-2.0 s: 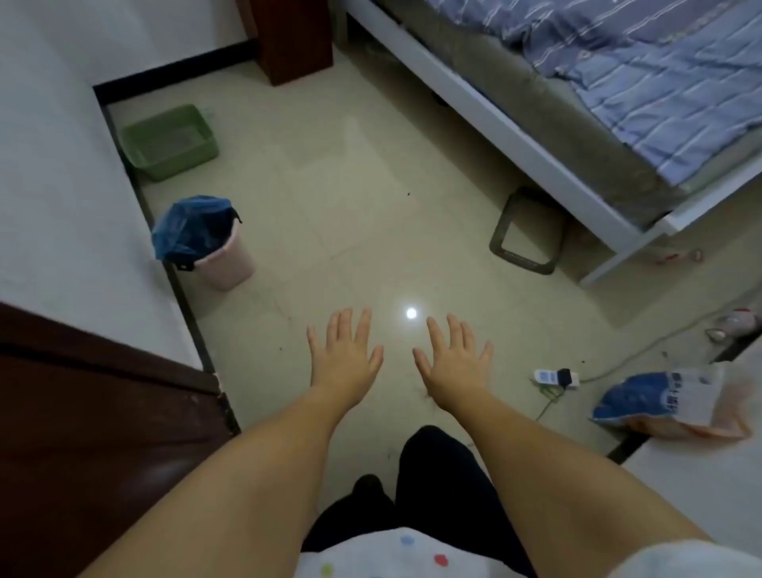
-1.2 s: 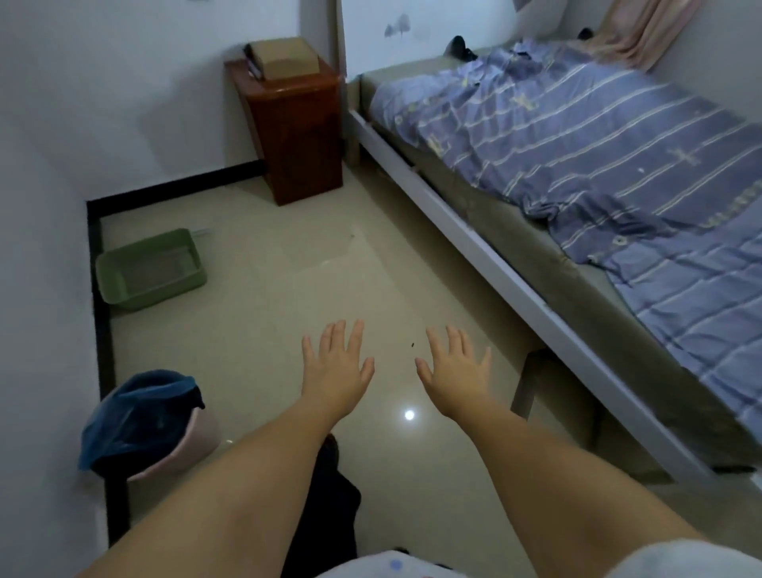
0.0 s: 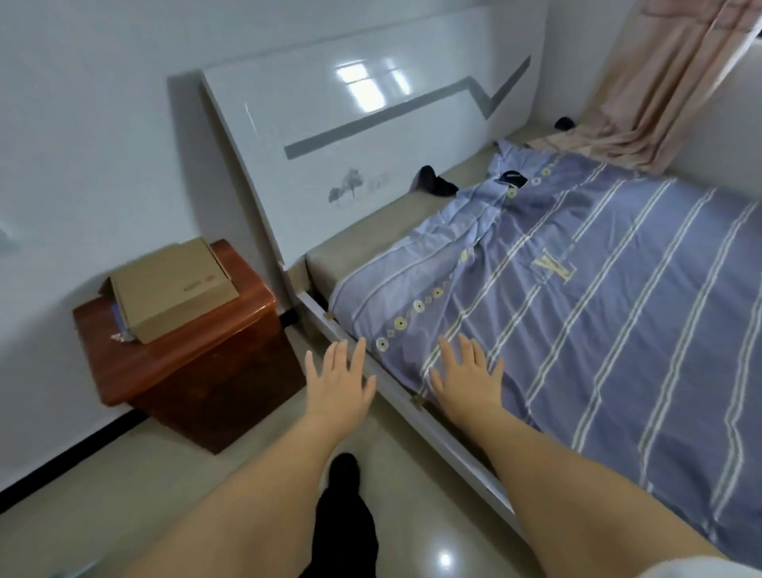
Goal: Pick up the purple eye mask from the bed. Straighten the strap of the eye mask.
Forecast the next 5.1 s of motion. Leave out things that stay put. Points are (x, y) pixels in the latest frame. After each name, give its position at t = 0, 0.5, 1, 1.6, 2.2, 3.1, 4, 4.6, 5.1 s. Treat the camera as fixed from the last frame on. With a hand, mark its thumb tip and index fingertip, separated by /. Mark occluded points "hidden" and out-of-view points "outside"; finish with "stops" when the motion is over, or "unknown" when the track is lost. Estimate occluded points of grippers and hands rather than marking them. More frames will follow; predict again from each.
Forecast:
purple eye mask: (436, 182) (436, 182) (436, 182) (435, 180) (418, 176) (352, 138) (207, 254) (195, 183) (227, 167)
left hand: (371, 371)/(358, 332) (405, 239)/(405, 221) (421, 219)/(423, 206) (436, 193)/(443, 192) (413, 180)/(412, 185) (343, 129)/(353, 141) (216, 265)/(204, 234) (138, 172)/(207, 181) (249, 229)/(255, 229)
right hand: (433, 365)/(442, 333) (447, 250)/(458, 238) (443, 219)/(450, 214) (441, 226)/(450, 223) (438, 182)/(426, 192) (360, 133)/(353, 143) (192, 225)/(201, 220) (207, 179)/(201, 187) (237, 164)/(231, 170)

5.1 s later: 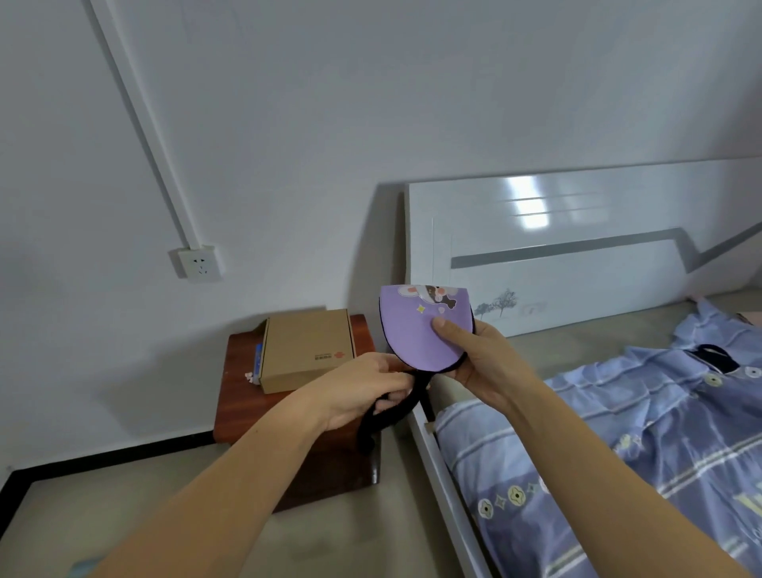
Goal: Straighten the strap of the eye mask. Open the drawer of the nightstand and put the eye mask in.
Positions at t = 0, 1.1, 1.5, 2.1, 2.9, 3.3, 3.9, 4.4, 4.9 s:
purple eye mask: (426, 325) (456, 326) (466, 338) (437, 364) (424, 385) (379, 404) (358, 449) (365, 438) (367, 441)
wooden nightstand drawer: (327, 443) (327, 443) (327, 443) (327, 443) (327, 443) (327, 443) (327, 443) (292, 396) (303, 411)
left hand: (417, 380)/(427, 391) (434, 374)/(411, 300) (406, 324)/(416, 293) (407, 362)/(445, 340) (387, 363)/(408, 344) (349, 396)/(370, 404) (254, 453)/(239, 445) (238, 455)/(234, 447) (255, 451)/(243, 448)
right hand: (434, 320)/(422, 314) (457, 326)/(458, 314) (463, 343)/(464, 331) (426, 357)/(420, 363) (418, 352)/(408, 358) (379, 381)/(378, 392) (360, 432)/(366, 440) (374, 420)/(373, 416) (374, 425)/(373, 426)

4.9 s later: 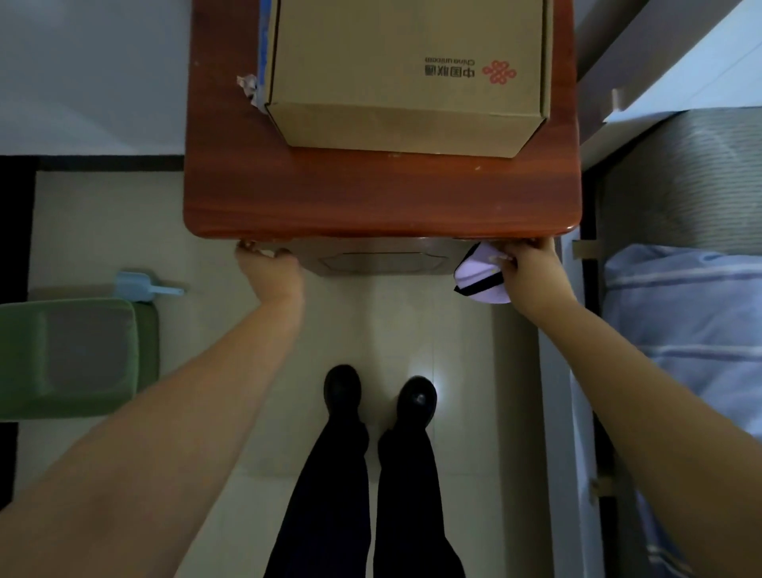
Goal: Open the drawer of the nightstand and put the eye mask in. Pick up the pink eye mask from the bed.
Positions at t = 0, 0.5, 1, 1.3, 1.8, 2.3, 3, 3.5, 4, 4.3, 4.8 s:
purple eye mask: (483, 275) (483, 325) (422, 381) (336, 277) (325, 267) hidden hidden hidden hidden hidden hidden
wooden nightstand drawer: (383, 247) (384, 284) (393, 302) (401, 310) stops
left hand: (281, 254)/(259, 240) (258, 311)/(244, 295) (286, 337)/(268, 301) (322, 273)/(314, 264) (313, 281)/(301, 261) outside outside outside outside outside unknown
right hand: (507, 253)/(501, 249) (506, 313)/(498, 305) (429, 346)/(437, 368) (357, 264)/(364, 286) (387, 278)/(398, 265) outside outside outside outside outside unknown

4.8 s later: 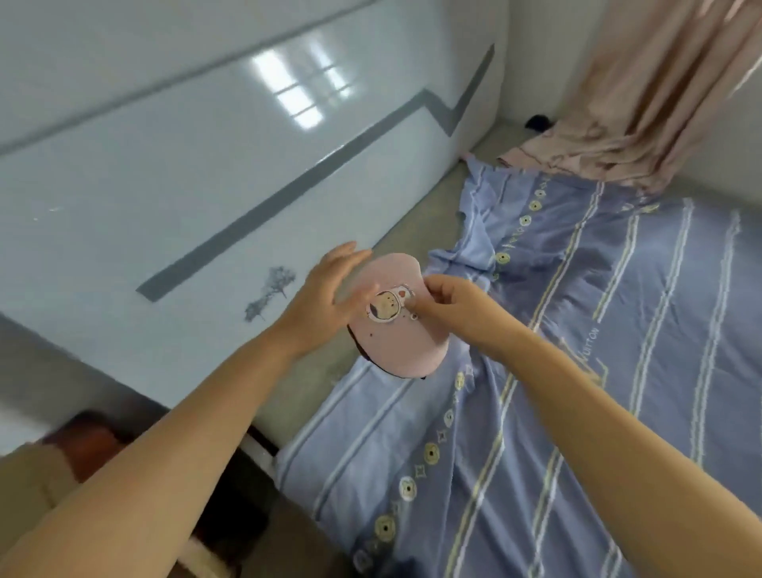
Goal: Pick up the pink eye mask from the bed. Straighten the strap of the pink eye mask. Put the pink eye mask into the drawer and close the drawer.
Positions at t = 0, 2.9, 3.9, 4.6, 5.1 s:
pink eye mask: (399, 316) outside outside outside outside
right hand: (404, 299)/(412, 316) outside outside outside outside

